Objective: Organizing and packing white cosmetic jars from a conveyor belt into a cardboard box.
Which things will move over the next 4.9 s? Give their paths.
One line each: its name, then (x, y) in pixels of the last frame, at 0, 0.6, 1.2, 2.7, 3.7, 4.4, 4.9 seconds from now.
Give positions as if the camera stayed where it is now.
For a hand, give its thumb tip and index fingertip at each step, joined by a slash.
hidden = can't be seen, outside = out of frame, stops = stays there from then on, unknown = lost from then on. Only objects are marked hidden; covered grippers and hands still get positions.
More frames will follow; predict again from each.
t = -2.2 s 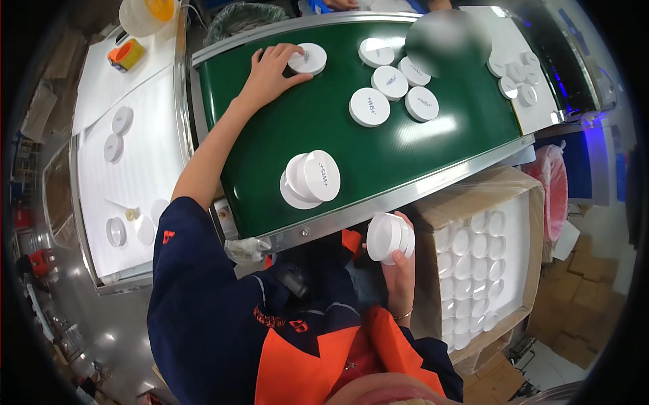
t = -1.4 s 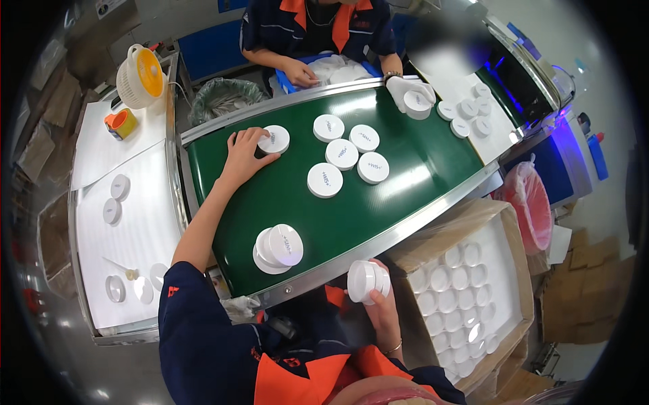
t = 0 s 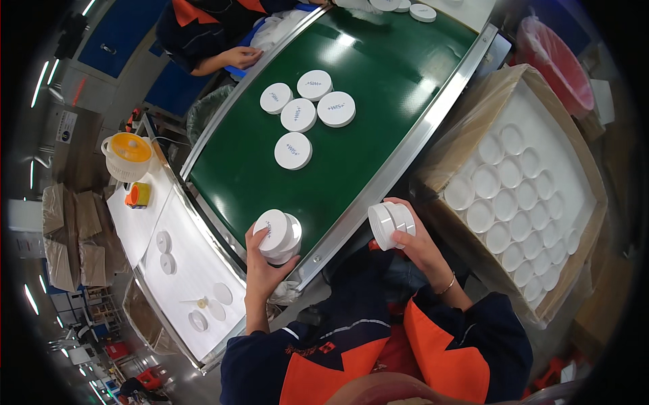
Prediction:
white round jar lid: (271, 230) (283, 226) (384, 240) (390, 233) (380, 236) (577, 96) hidden
stack of white jar lids: (280, 240) (287, 237) (370, 252) (379, 245) (367, 248) (579, 114) hidden
stack of white jar lids: (391, 225) (400, 224) hidden hidden hidden (570, 149) hidden
left hand: (296, 258)/(266, 228) (310, 254)/(276, 223) (385, 279)/(373, 238) (393, 273)/(380, 227) (384, 274)/(370, 232) (575, 146)/(563, 78) (532, 135)/(541, 119)
right hand: (391, 234)/(387, 201) (409, 232)/(393, 200) (420, 236)/(392, 218) (388, 245)/(369, 231) (473, 248)/(435, 235) (592, 139)/(572, 116) (582, 181)/(570, 164)

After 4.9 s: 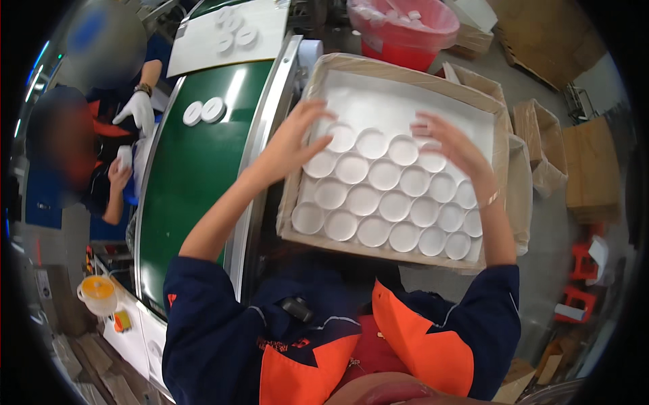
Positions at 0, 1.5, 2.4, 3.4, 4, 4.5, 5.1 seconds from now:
white round jar lid: hidden (179, 146) (179, 146) (153, 229) (258, 54) hidden hidden
left hand: (329, 136)/(332, 113) (158, 308)/(152, 310) (159, 304)/(152, 306) (158, 308)/(153, 308) (160, 312)/(153, 312) (161, 306)/(155, 307) (164, 305)/(157, 306)
right hand: (434, 125)/(419, 115) (199, 320)/(192, 318) (197, 289)/(182, 278) (199, 237)/(169, 187) (268, 72)/(298, 19) (373, 142)/(376, 122) (364, 145)/(363, 126)

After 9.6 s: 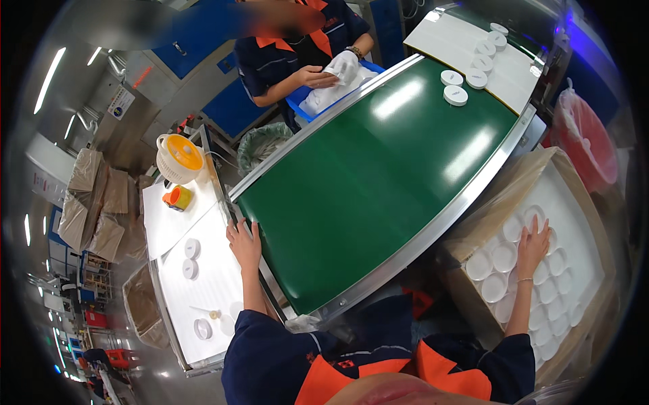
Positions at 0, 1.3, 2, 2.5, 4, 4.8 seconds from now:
right hand: (527, 230)/(537, 216) (527, 194)/(538, 177) (473, 137)/(474, 128) (475, 137)/(475, 126) (429, 128)/(432, 108) (449, 139)/(453, 132)

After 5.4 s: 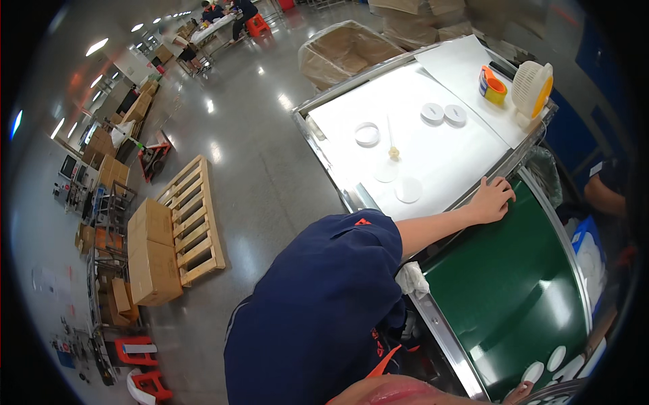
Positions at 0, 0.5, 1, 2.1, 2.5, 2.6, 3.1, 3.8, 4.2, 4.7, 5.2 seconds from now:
bunch of three white jar lids: (542, 367) (542, 367) (542, 367) (535, 369) (536, 372) (536, 370) (537, 374) outside outside outside outside
left hand: (504, 206)/(510, 201) (505, 206)/(511, 201) (504, 201)/(512, 197) (497, 200)/(504, 196) (500, 196)/(506, 190) (501, 195)/(507, 190) (504, 199)/(509, 193) (505, 193)/(508, 186) (503, 193)/(507, 187) (505, 336)/(528, 335) (496, 351)/(519, 350)
right hand: (524, 383)/(528, 383) (546, 374)/(558, 377) (572, 355)/(586, 342) (534, 349)/(543, 350) (523, 354)/(531, 358) (520, 354)/(527, 359) (521, 363)/(529, 363) outside outside outside outside

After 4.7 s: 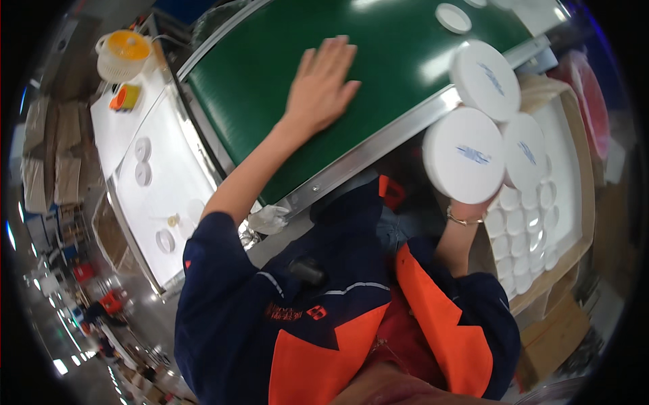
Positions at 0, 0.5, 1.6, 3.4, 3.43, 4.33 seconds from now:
bunch of three white jar lids: (491, 129) (515, 161) (500, 160) (476, 171) (477, 170) (482, 169)
left hand: (351, 81)/(352, 46) (376, 87)/(377, 53) (364, 101)/(364, 67) (334, 111)/(339, 82) (332, 112)/(338, 83) (324, 119)/(329, 89)
right hand: (498, 150)/(478, 120) (521, 187)/(513, 162) (512, 182)/(497, 155) (508, 187)/(481, 139) (508, 189)/(482, 141) (524, 195)/(509, 150)

